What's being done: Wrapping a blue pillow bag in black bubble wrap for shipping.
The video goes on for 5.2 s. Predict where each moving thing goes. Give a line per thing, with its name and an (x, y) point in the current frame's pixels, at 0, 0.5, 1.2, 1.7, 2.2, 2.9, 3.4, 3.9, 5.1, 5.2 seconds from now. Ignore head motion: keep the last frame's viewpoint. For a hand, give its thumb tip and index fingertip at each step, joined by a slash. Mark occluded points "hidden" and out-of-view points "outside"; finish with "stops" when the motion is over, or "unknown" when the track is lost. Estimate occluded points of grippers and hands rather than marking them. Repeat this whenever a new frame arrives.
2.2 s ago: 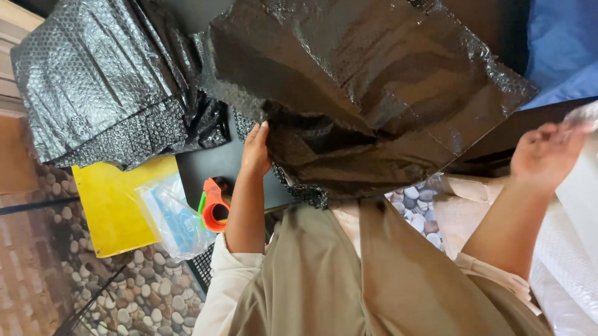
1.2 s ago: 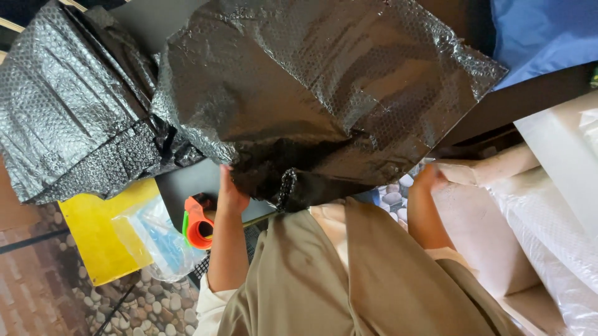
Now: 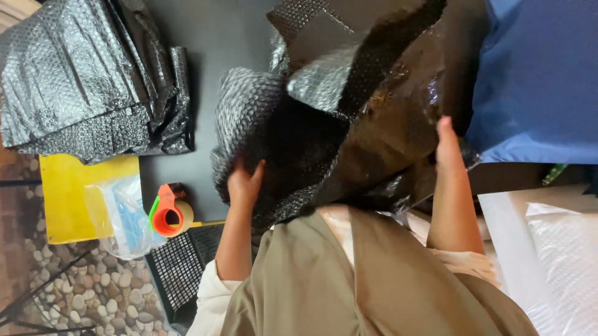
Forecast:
black bubble wrap sheet: (332, 117) (315, 132) (282, 154) (271, 166) (246, 182) (246, 189) (242, 191) (244, 190) (239, 188) (239, 187)
left hand: (265, 162)/(243, 156) (229, 153)/(207, 159) (273, 214)/(252, 158) (231, 180)/(243, 195) (159, 183)/(199, 182) (180, 191)/(207, 185) (164, 185)/(197, 184) (164, 177)/(185, 176) (156, 162)/(157, 172) (146, 164)/(147, 171)
right hand: (444, 118)/(436, 116) (429, 141)/(425, 133) (333, 174)/(328, 143) (249, 202)/(255, 194) (245, 230)/(246, 216) (201, 188)/(209, 183) (211, 186)/(215, 184) (219, 176)/(222, 178) (216, 143)/(221, 151) (225, 135)/(233, 142)

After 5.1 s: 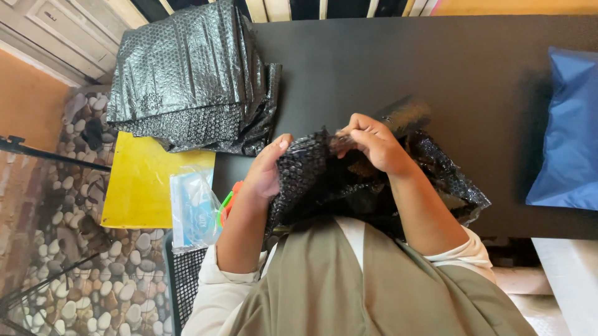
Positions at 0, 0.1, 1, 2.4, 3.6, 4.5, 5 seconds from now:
black bubble wrap sheet: (364, 177) (365, 177) (372, 177) (386, 169) (334, 137) (303, 124) (337, 117)
left hand: (289, 142)/(286, 152) (280, 142)/(277, 149) (327, 164)/(324, 148) (319, 150)/(318, 143) (176, 100)/(170, 101) (132, 137)/(124, 140) (121, 114)/(108, 122)
right hand: (352, 132)/(352, 141) (362, 126)/(365, 135) (345, 146)/(364, 125) (331, 168)/(325, 146) (501, 165)/(483, 155) (476, 138)/(463, 123) outside/(583, 110)

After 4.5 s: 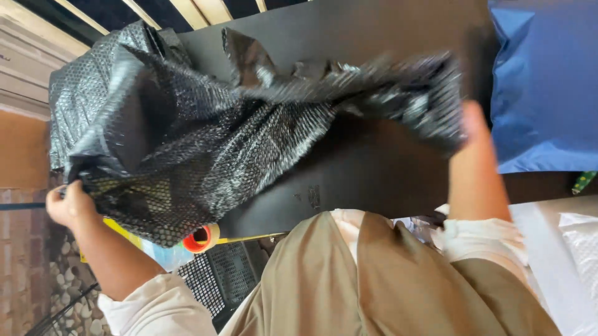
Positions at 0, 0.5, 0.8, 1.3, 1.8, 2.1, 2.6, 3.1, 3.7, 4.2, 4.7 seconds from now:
black bubble wrap sheet: (248, 131) (274, 121) (296, 144) (322, 113) (291, 120) (289, 121) (307, 131) (300, 127) (320, 116) (315, 119) (315, 119)
blue pillow bag: (548, 89) (548, 89) (548, 89) (548, 89) (548, 89) (548, 89) (548, 89) (548, 89) (548, 89) outside outside
left hand: (76, 179)/(68, 185) (56, 161)/(47, 171) (127, 138)/(67, 149) (196, 103)/(180, 95) (273, 93)/(241, 62) (337, 182)/(348, 161) (324, 196)/(328, 187) (332, 190)/(331, 184) (340, 189)/(330, 162) (372, 194)/(362, 149) (381, 191)/(374, 144)
right hand: (412, 119)/(398, 105) (526, 68)/(515, 72) (497, 71)/(498, 59) (581, 55)/(581, 56) (526, 60)/(523, 55) (536, 69)/(529, 67) (470, 102)/(458, 106) (411, 80)/(416, 83) (503, 57)/(498, 52) (581, 89)/(584, 110) outside

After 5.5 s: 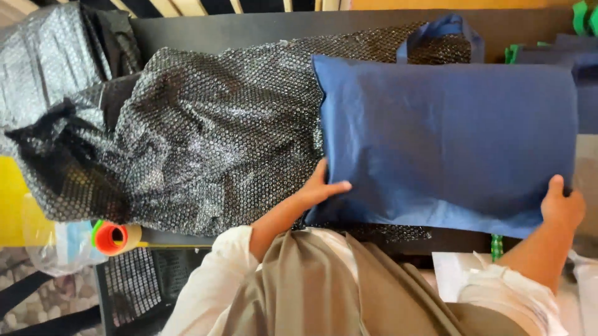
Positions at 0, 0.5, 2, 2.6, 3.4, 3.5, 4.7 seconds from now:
black bubble wrap sheet: (262, 140) (262, 140) hidden (236, 146) (238, 122) (239, 121) (262, 145)
blue pillow bag: (447, 145) (418, 119) (374, 146) (383, 133) (383, 133) (383, 133) (390, 146)
orange and green tape dispenser: (115, 236) (115, 236) hidden hidden (196, 208) (188, 206) (109, 218)
left hand: (345, 182)/(324, 159) (273, 185)/(272, 167) (281, 182)/(268, 172) (185, 203)/(187, 195) (181, 210)/(187, 198) (169, 212)/(177, 199) (213, 101)/(211, 100)

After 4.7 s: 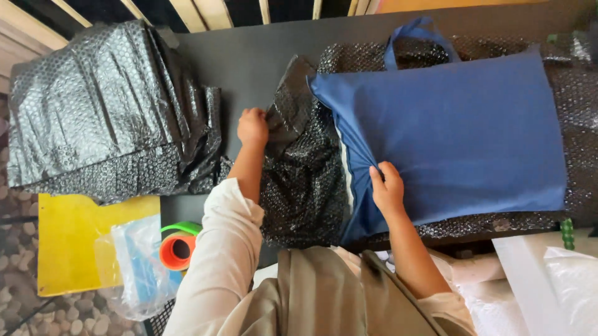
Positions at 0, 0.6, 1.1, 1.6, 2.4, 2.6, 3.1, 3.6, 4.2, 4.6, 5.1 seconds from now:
black bubble wrap sheet: (308, 154) (298, 138) (286, 140) (277, 148) (284, 151) (287, 156) (286, 161) (292, 147) (290, 145) (293, 139) (288, 144)
blue pillow bag: (448, 140) (451, 136) (438, 135) (433, 134) stops
left hand: (266, 116)/(263, 115) (211, 95)/(203, 85) (284, 222)/(279, 183) (214, 188)/(192, 182) (221, 204)/(220, 205) (220, 226)/(205, 225) (199, 220)/(189, 209) (214, 196)/(210, 191) (206, 177)/(188, 164) (271, 167)/(270, 146) (216, 110)/(195, 102)
right hand: (370, 167)/(375, 172) (383, 150)/(385, 155) (343, 180)/(350, 155) (356, 208)/(348, 181) (353, 209)/(350, 181) (349, 209)/(350, 180) (346, 210)/(349, 181) (261, 207)/(251, 188) (259, 207)/(252, 188) (327, 190)/(323, 183) (397, 194)/(400, 183)

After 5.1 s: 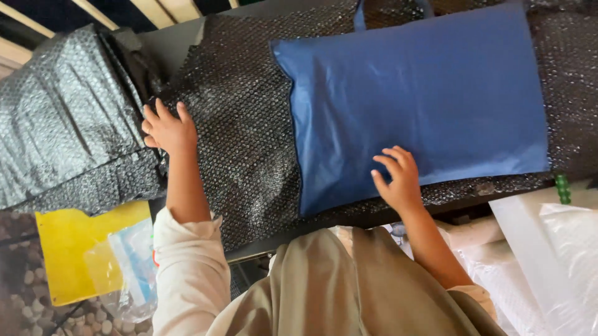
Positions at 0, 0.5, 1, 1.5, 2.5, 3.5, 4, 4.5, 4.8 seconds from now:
black bubble wrap sheet: (271, 131) (371, 113) (371, 113) (371, 113) (234, 122) (382, 104) (382, 106) (380, 111) (390, 105)
blue pillow bag: (416, 107) (401, 108) (389, 103) (364, 116) (378, 116) stops
left hand: (185, 106)/(163, 101) (336, 158)/(308, 140) (297, 162)/(273, 138) (269, 179)/(257, 169) (214, 220)/(192, 207) (326, 200)/(326, 182) (254, 91)/(243, 74) (274, 55)/(255, 37) (285, 145)/(249, 119)
right hand: (377, 169)/(378, 158) (532, 111)/(539, 112) (525, 119)/(524, 134) (438, 121)/(463, 102) (171, 140)/(159, 104) (290, 111)/(285, 94) (304, 152)/(298, 112) (322, 128)/(304, 106) (319, 126)/(304, 121)

